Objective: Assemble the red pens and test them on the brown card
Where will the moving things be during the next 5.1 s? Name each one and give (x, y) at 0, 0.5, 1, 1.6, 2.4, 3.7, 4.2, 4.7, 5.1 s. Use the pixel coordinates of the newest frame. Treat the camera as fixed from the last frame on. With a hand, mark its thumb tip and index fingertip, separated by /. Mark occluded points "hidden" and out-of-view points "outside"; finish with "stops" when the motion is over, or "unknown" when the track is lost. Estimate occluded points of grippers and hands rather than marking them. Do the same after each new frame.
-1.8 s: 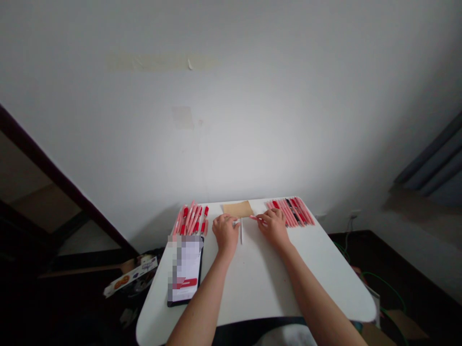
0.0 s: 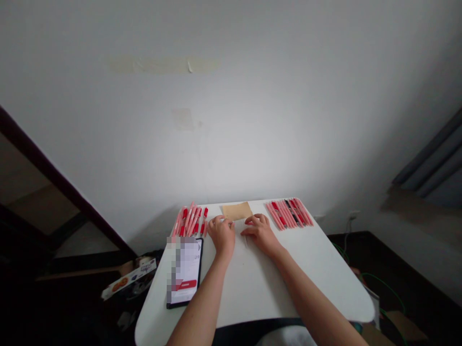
thin pen refill: (245, 237) (243, 238) (245, 231) (247, 219) (247, 220) (247, 221) (252, 219) stops
left hand: (231, 224)/(232, 224) (231, 224)/(231, 223) (234, 223)/(235, 222) (240, 223)/(241, 222) (238, 222)/(239, 222) (240, 222)/(240, 220) (227, 221)/(227, 219) (226, 221)/(226, 219) (218, 225)/(222, 220)
right hand: (248, 232)/(241, 235) (246, 232)/(242, 236) (250, 225)/(244, 227) (256, 219)/(253, 219) (257, 219)/(254, 219) (253, 222)/(251, 222) (256, 220)/(253, 220) stops

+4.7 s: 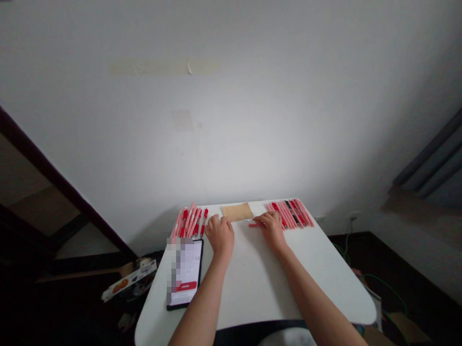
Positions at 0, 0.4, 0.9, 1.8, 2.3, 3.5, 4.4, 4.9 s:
left hand: (226, 222)/(226, 220) (219, 226)/(222, 221) (219, 225)/(223, 220) (236, 220)/(238, 218) (238, 221)/(240, 220) (242, 222)/(245, 222) (244, 223)/(246, 223) (241, 222)/(242, 220)

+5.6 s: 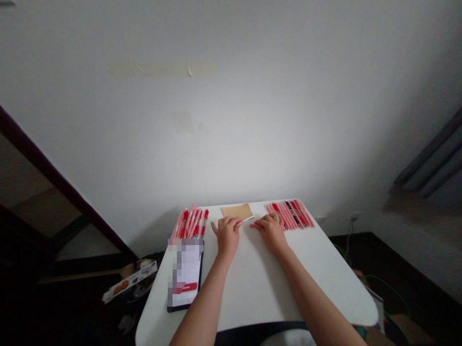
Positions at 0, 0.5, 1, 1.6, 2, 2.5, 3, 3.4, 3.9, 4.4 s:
pink pen tip section: (254, 226) (259, 217) (258, 218) (255, 221) (251, 222) (251, 224) (251, 225) (252, 222) stops
right hand: (254, 224)/(254, 224) (262, 217)/(261, 216) (261, 218)/(259, 217) (257, 221)/(254, 220) (255, 222)/(252, 220) (254, 223)/(251, 221) (254, 223)/(252, 222) (253, 223)/(251, 222) (254, 224)/(254, 219) (254, 222)/(254, 223)

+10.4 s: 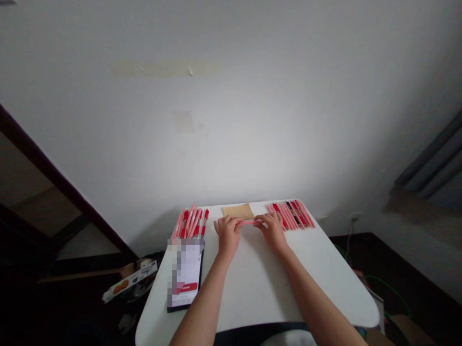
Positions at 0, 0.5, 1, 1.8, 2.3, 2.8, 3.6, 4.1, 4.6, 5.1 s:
pink pen barrel: (243, 222) (244, 221) (244, 222) (244, 222) (249, 220) (271, 219) stops
pink pen tip section: (255, 222) (255, 220) (255, 221) (256, 221) (259, 226) (261, 231) stops
left hand: (242, 223)/(243, 222) (242, 222)/(243, 222) (241, 223)/(243, 223) (244, 223)/(244, 221) (248, 225)/(247, 223) (244, 229)/(244, 223) (245, 232)/(243, 222) (244, 232)/(243, 221) (244, 232)/(243, 221) (241, 228)/(241, 221)
right hand: (255, 222)/(255, 221) (255, 222)/(255, 219) (256, 220)/(253, 220) (257, 220)/(255, 219) (261, 216)/(260, 218) (278, 207)/(274, 212) (288, 208)/(281, 218) (286, 208)/(280, 218) (284, 208)/(279, 218) (285, 206)/(275, 212)

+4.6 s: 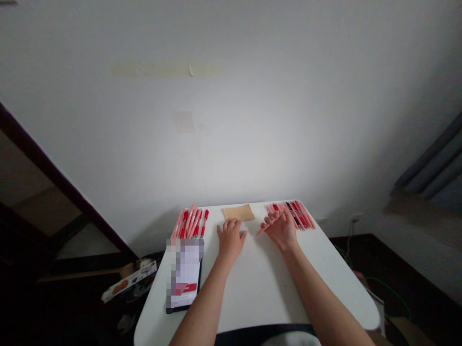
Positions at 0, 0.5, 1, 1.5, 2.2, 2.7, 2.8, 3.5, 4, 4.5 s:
brown card: (238, 212) (240, 214) (243, 215) (249, 222) (252, 230) stops
pink pen tip section: (261, 231) (261, 231) (260, 224) (256, 217) (257, 215) (258, 220) stops
left hand: (244, 232)/(243, 222) (241, 229)/(241, 221) (240, 227)/(240, 224) (243, 232)/(244, 225) (250, 238)/(250, 231) stops
right hand: (284, 208)/(279, 219) (285, 207)/(275, 213) (279, 209)/(273, 210) (267, 213)/(266, 216) (258, 217)/(254, 216) (257, 221)/(254, 222) (258, 221)/(254, 222) (257, 222)/(255, 222) (258, 221)/(257, 222) (259, 218)/(257, 220)

